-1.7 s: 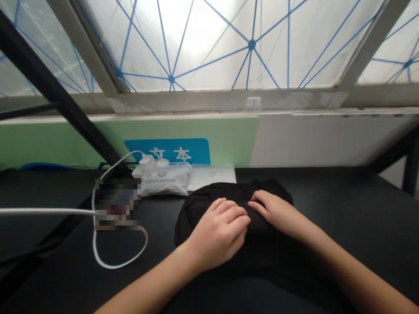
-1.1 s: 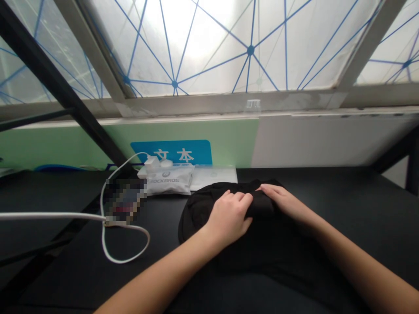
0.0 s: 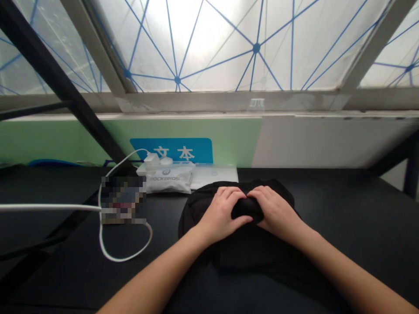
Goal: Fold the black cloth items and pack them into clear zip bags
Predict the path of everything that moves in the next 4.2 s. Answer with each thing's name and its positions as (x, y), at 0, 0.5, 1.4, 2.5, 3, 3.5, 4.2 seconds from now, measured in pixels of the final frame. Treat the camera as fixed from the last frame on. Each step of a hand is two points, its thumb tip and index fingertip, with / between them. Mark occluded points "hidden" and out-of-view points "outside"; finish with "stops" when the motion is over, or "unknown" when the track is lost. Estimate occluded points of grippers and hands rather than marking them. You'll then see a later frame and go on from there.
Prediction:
black cloth item: (247, 209) (248, 202) (246, 197) (249, 198) (247, 209) (241, 205) (240, 207)
left hand: (250, 221)/(248, 201) (241, 212)/(247, 209) (229, 215)/(239, 200) (241, 205)/(242, 206) (241, 213)/(239, 212) (225, 195)/(223, 191) (203, 189)/(211, 185)
right hand: (254, 214)/(246, 201) (257, 210)/(255, 212) (253, 205)/(249, 195) (258, 200)/(253, 195) (245, 215)/(243, 194) (261, 206)/(246, 193) (256, 208)/(241, 195)

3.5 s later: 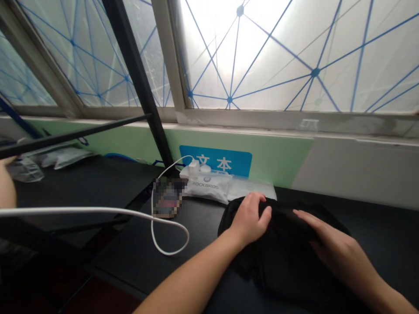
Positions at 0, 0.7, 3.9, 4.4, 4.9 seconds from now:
black cloth item: (291, 229) (287, 230) (308, 228) (306, 230) (304, 234)
frosted clear zip bag: (252, 189) (254, 194) (256, 223) (276, 193) (273, 202)
left hand: (271, 213)/(268, 208) (241, 200)/(249, 198) (286, 243)/(276, 235) (272, 217)/(271, 219) (270, 224)/(261, 220)
right hand: (315, 235)/(299, 216) (306, 236)/(291, 217) (312, 233)/(305, 212) unknown

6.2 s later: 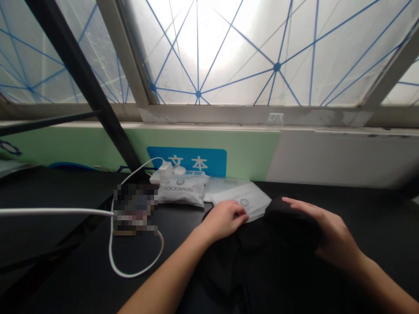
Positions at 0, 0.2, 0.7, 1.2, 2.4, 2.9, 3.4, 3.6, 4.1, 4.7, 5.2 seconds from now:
black cloth item: (293, 227) (279, 232) (266, 240) (270, 231) (280, 237) (273, 233) (269, 226) (270, 231) (271, 227) (277, 222) (280, 224)
frosted clear zip bag: (244, 201) (243, 200) (249, 196) (248, 193) (256, 187) (257, 186) (264, 190) (266, 192) (266, 192) (270, 190) (265, 190)
left hand: (247, 217)/(246, 221) (245, 220)/(246, 222) (247, 210)/(247, 215) (254, 217)/(264, 214) (263, 220)/(264, 220) (254, 209)/(254, 219) (260, 203)/(265, 224) (258, 207)/(268, 232) (251, 202)/(253, 205) (258, 203)/(257, 207) (263, 216)/(262, 215)
right hand: (298, 228)/(291, 209) (286, 238)/(274, 222) (281, 256)/(261, 237) (284, 227)/(266, 221) (285, 242)/(280, 217) (282, 241)/(272, 213) (277, 232)/(270, 205) (274, 235)/(267, 213) (282, 232)/(266, 226) (297, 225)/(272, 214) (294, 225)/(277, 208)

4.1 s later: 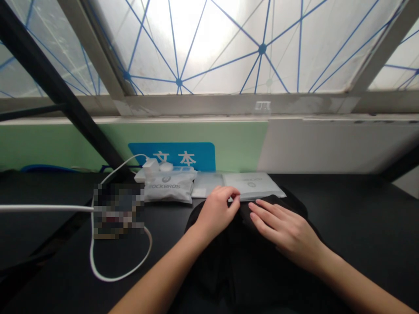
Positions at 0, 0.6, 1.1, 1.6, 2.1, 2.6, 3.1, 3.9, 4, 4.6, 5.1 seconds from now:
black cloth item: (257, 221) (263, 215) (265, 217) (270, 223) (265, 214) (254, 212) (251, 214) (251, 226) (253, 225) (250, 225) (242, 211)
frosted clear zip bag: (252, 186) (257, 183) (249, 185) (236, 187) (242, 196) (234, 198) (226, 207) (224, 198) (223, 198) (226, 197) (234, 195)
left hand: (237, 197)/(240, 200) (245, 197)/(245, 202) (246, 212)/(247, 210) (244, 201)/(248, 212) (256, 219)/(255, 232) (240, 226)/(239, 197) (238, 222)/(237, 202) (245, 230)/(250, 211) (243, 230)/(248, 216) (241, 230)/(243, 214) (227, 208)/(231, 204)
right hand: (267, 226)/(252, 220) (282, 217)/(258, 208) (279, 218)/(262, 201) (270, 228)/(263, 206) (273, 209)/(260, 200) (258, 215)/(248, 202) (247, 221)/(237, 209) (256, 227)/(245, 215) (255, 231)/(247, 212) (259, 204)/(255, 205) (261, 210)/(257, 213)

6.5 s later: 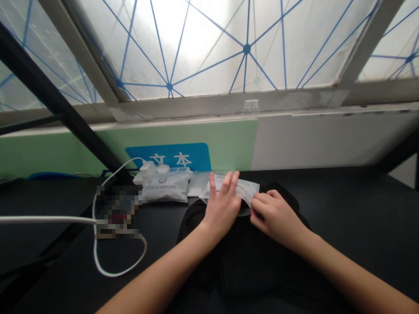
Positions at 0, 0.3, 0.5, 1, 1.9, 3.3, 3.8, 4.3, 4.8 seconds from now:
black cloth item: (243, 208) (239, 205) (237, 212) (234, 207) (230, 199) hidden hidden hidden hidden
frosted clear zip bag: (234, 193) (234, 192) (230, 193) (216, 197) (226, 209) (244, 209) (247, 201) (238, 209) (233, 204)
left hand: (238, 197)/(236, 198) (226, 218)/(226, 208) (217, 214)/(217, 213) (222, 221)/(224, 223) (197, 194)/(198, 194) (255, 193)/(255, 184) (230, 188)/(228, 194) (206, 188)/(206, 190) (238, 214)/(238, 194)
right hand: (253, 207)/(256, 216) (261, 202)/(260, 201) (243, 211)/(247, 195) (244, 196)/(241, 205) (258, 213)/(262, 206) (264, 190)/(267, 198) (275, 180)/(278, 188) (261, 186)/(265, 191) (234, 216)/(232, 194)

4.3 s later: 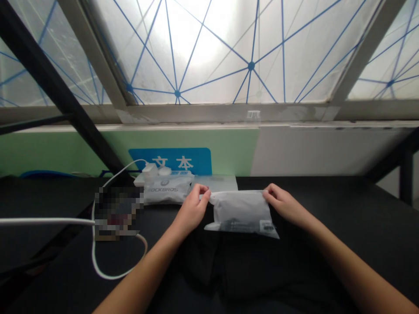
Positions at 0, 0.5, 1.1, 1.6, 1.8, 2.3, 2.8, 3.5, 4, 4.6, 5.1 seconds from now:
frosted clear zip bag: (241, 212) (235, 205) (233, 206) (231, 212) (233, 215) (155, 205) (138, 218) (159, 211) stops
black cloth item with white stripe: (250, 257) (250, 257) (250, 257) (250, 257) (250, 257) (250, 257) (250, 257) (250, 257) (250, 257) (260, 244) (254, 258)
left hand: (210, 191)/(210, 194) (240, 218)/(240, 199) (240, 220)/(237, 201) (216, 199)/(208, 207) (223, 209)/(215, 208) (160, 210)/(148, 195) (185, 224)/(183, 197) (238, 218)/(237, 204) (256, 265)/(251, 255) (235, 271)/(242, 272) (227, 217)/(230, 217)
right hand: (262, 192)/(266, 197) (237, 219)/(234, 198) (235, 223)/(234, 200) (252, 218)/(258, 198) (255, 217)/(261, 219) (190, 221)/(197, 212) (191, 218)/(186, 210) (245, 202)/(240, 198) (277, 305)/(260, 256) (294, 267)/(285, 265) (277, 214)/(273, 215)

